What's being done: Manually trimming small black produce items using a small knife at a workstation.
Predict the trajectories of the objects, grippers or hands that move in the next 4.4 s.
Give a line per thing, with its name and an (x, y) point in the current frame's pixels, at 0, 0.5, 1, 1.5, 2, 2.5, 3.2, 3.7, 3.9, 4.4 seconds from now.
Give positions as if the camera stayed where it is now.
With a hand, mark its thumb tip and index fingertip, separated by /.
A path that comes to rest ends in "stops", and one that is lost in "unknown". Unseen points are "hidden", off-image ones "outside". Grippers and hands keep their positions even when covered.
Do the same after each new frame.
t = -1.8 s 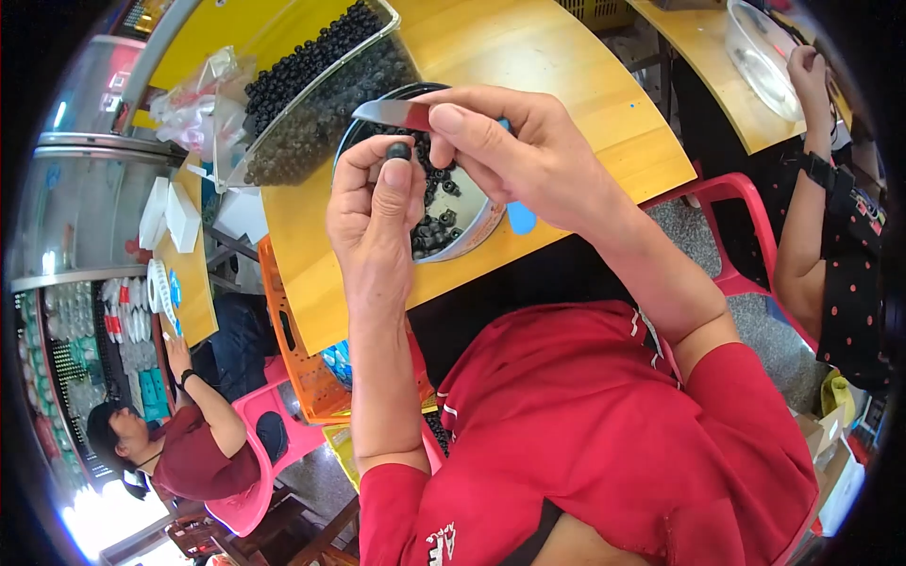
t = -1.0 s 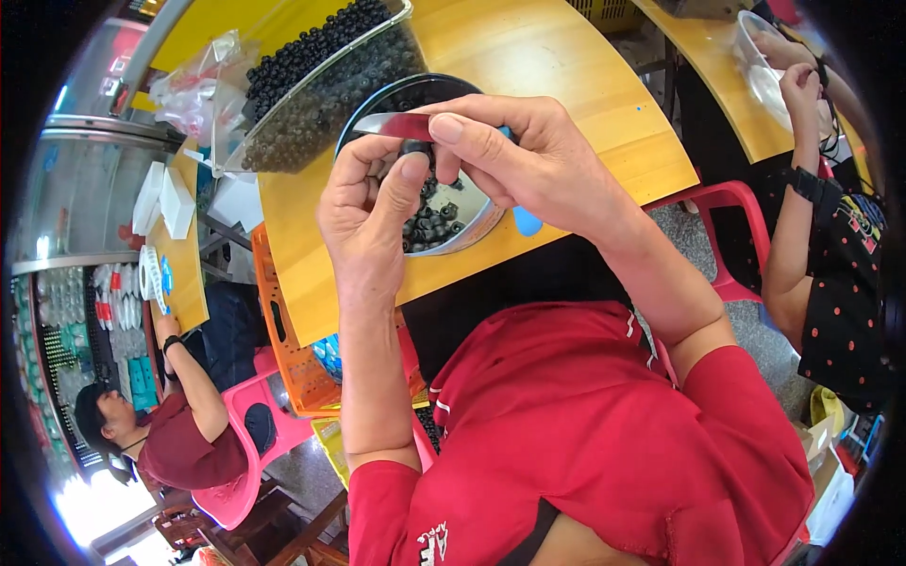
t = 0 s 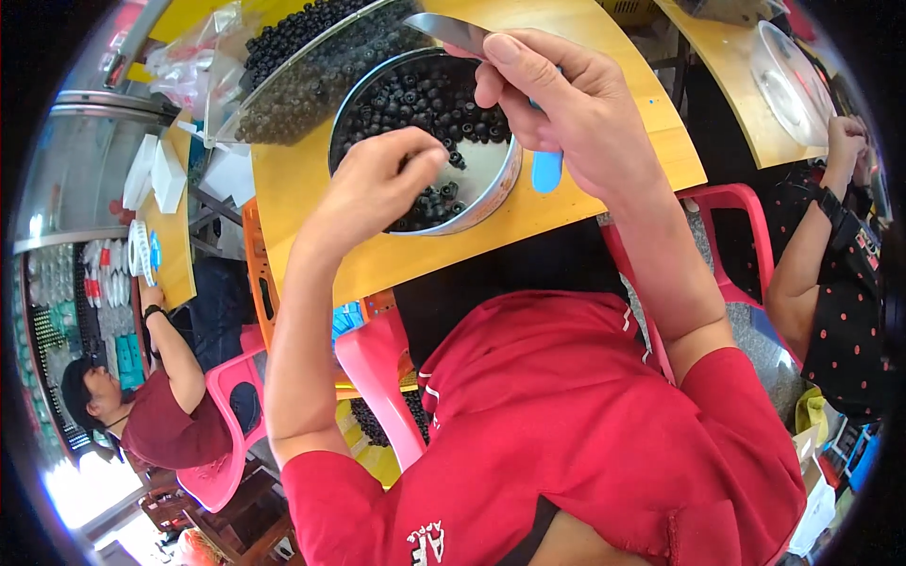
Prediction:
small knife with blue handle: (512, 65) (504, 83) (505, 81) (506, 83) (488, 85) (482, 97) (527, 59) (516, 67) (497, 82) (508, 71)
small black round berry: hidden (442, 110) (434, 101) (437, 104) (413, 102) (419, 107) hidden hidden hidden hidden
small black round berry: hidden hidden hidden hidden hidden hidden hidden (412, 98) (424, 105) (439, 102)
left hand: (437, 154)/(441, 157) (448, 124)/(440, 95) (440, 121)/(428, 91) (438, 122)/(428, 97) (410, 110)/(414, 88) (411, 119)/(411, 95) (454, 161)/(442, 141) (402, 102)/(417, 87) (408, 111)/(413, 91) (436, 113)/(436, 86)
right hand: (504, 44)/(461, 50) (473, 66)/(451, 81) (459, 87)/(434, 68) (469, 79)/(436, 75) (474, 71)/(433, 71) (463, 89)/(427, 87) (507, 45)/(465, 45) (470, 64)/(456, 56) (447, 101)/(433, 68) (456, 98)/(443, 55)

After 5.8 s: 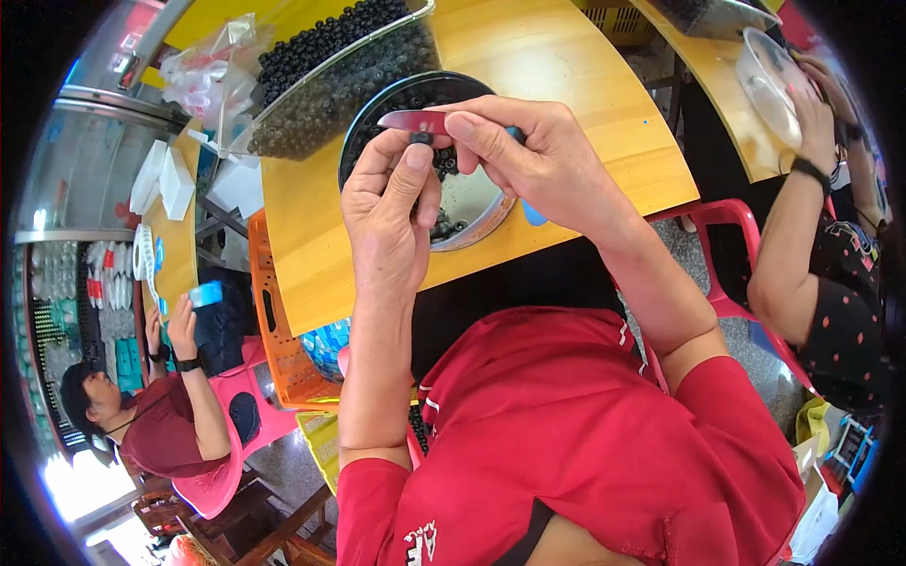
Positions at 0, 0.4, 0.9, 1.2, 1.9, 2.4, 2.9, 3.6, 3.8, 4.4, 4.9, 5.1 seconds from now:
small knife with blue handle: (478, 130) (479, 126) (513, 90) (517, 88) (520, 87) (518, 89) (510, 102) (499, 117) (495, 119) (488, 135) (478, 137) (479, 135)
small black round berry: hidden hidden hidden hidden hidden hidden hidden (447, 131) (442, 136) (439, 145) (417, 142) (416, 143)
left hand: (415, 147)/(418, 127) (407, 148)/(413, 127) (442, 182)/(457, 175) (473, 212)/(474, 205) (469, 200)/(463, 192) (471, 208)/(474, 203) (413, 127)/(416, 121) (442, 151)/(435, 118) (448, 154)/(439, 124) (432, 156)/(431, 133) (408, 147)/(412, 127) (410, 151)/(411, 133)
right hand: (459, 120)/(438, 131) (463, 113)/(442, 134) (500, 80)/(467, 84) (503, 79)/(469, 82) (505, 79)/(472, 85) (500, 81)/(470, 87) (467, 101)/(453, 94) (460, 136)/(445, 110) (454, 135)/(442, 104) (468, 125)/(435, 117) (464, 127)/(424, 112) (462, 126)/(430, 134)

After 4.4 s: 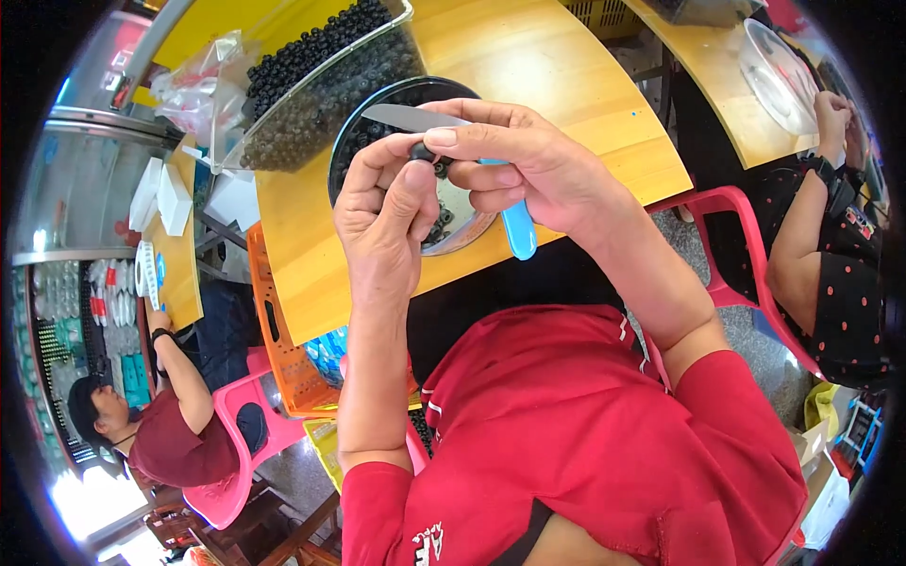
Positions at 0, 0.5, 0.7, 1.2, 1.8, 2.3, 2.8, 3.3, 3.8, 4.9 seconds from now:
small knife with blue handle: (470, 139) (458, 141) (459, 139) (457, 136) (528, 76) (508, 101) (505, 107) (505, 116) (480, 134) (440, 136)
small black round berry: (422, 151) (400, 150) (400, 151) (398, 154) (270, 386) hidden hidden hidden hidden hidden
small black round berry: hidden hidden hidden hidden hidden hidden hidden (439, 149) (423, 154) (389, 149)
left hand: (416, 163)/(415, 139) (392, 156)/(395, 136) (394, 160)/(394, 141) (384, 165)/(387, 141) (259, 380)/(270, 378) (305, 393)/(303, 387) (419, 199)/(424, 188) (442, 170)/(446, 146) (439, 168)/(413, 140) (384, 159)/(391, 135)
right hand: (448, 130)/(416, 124) (443, 132)/(405, 120) (441, 132)/(411, 141) (444, 132)/(415, 134) (510, 45)/(487, 53) (491, 68)/(478, 94) (506, 74)/(486, 103) (496, 86)/(475, 112) (435, 142)/(437, 146) (423, 131)/(393, 114)

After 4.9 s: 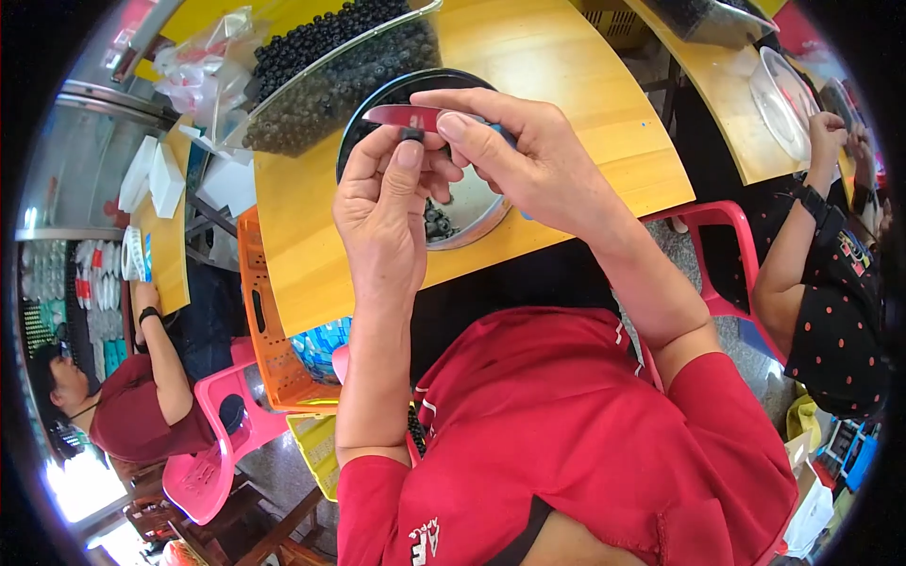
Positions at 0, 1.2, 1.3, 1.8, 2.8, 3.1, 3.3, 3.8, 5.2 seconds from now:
small knife with blue handle: (467, 127) (499, 88) (501, 88) (514, 85) (509, 94) (516, 99) (520, 94) (521, 91) (491, 114)
left hand: (405, 146)/(413, 122) (387, 168)/(398, 174) (401, 173)/(407, 181) (435, 182)/(437, 179) (453, 140)/(436, 136) (445, 137)/(446, 143) (447, 127)/(449, 112) (465, 139)/(459, 109) (433, 139)/(432, 115)
right hand: (452, 120)/(419, 101) (491, 82)/(454, 84) (490, 82)/(453, 85) (498, 74)/(462, 86) (465, 103)/(457, 94) (472, 109)/(465, 98) (476, 108)/(464, 90) (477, 102)/(465, 84) (474, 105)/(440, 95)

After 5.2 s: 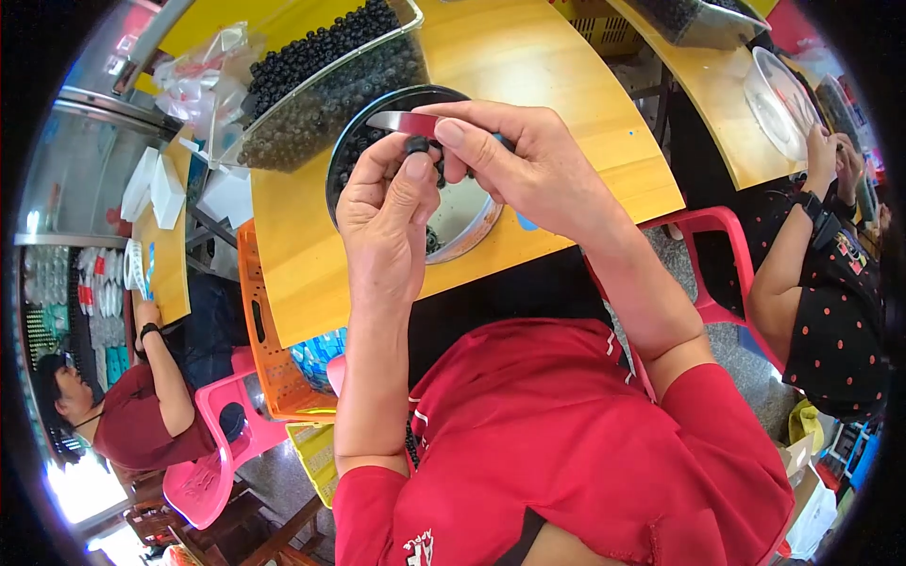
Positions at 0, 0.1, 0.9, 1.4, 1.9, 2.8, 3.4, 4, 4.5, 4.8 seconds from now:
small knife with blue handle: (467, 133) (468, 133) (477, 113) (493, 103) (478, 129) stops
small black round berry: (416, 146) (418, 146) (370, 153) hidden hidden hidden hidden hidden hidden hidden
left hand: (413, 160)/(413, 135) (415, 158)/(415, 134) (352, 147)/(382, 125) (417, 200)/(402, 195) (421, 183)/(405, 165) (422, 164)/(409, 143) (426, 163)/(415, 141) (400, 162)/(402, 141) (404, 165)/(414, 142) (400, 157)/(407, 132)
right hand: (449, 126)/(419, 116) (452, 127)/(420, 121) (459, 113)/(432, 118) (475, 92)/(454, 116) (432, 142)/(426, 127) (437, 141)/(422, 130) (441, 134)/(425, 125) (435, 144)/(414, 134) (435, 142)/(417, 131) (442, 131)/(418, 131)

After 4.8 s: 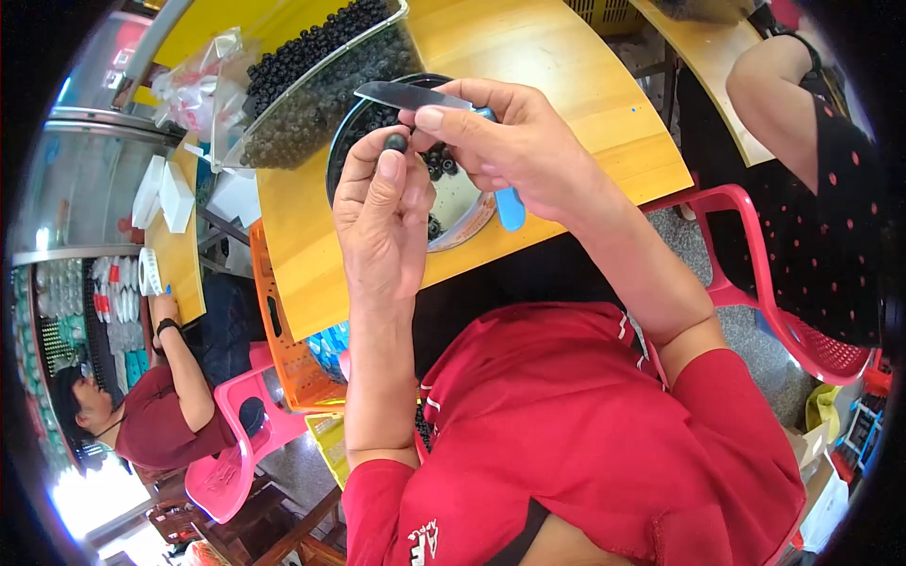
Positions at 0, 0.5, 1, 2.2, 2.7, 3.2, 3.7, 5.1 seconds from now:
small knife with blue handle: (467, 112) (445, 121) (487, 72) (470, 103) (468, 109) (446, 123) (442, 126) (485, 76)
small black round berry: hidden hidden hidden (412, 124) (416, 133) (385, 136) (383, 137) hidden
left hand: (389, 147)/(396, 122) (383, 151)/(388, 123) (420, 159)/(421, 152) (419, 143)/(404, 117) (422, 145)/(414, 129) (384, 149)/(390, 124) (376, 152)/(383, 125) (429, 158)/(429, 141)
right hand: (427, 119)/(406, 121) (423, 121)/(400, 117) (464, 72)/(440, 78) (435, 104)/(416, 100) (432, 109)/(413, 101) (429, 115)/(405, 103) (428, 122)/(406, 132) (468, 65)/(448, 93)

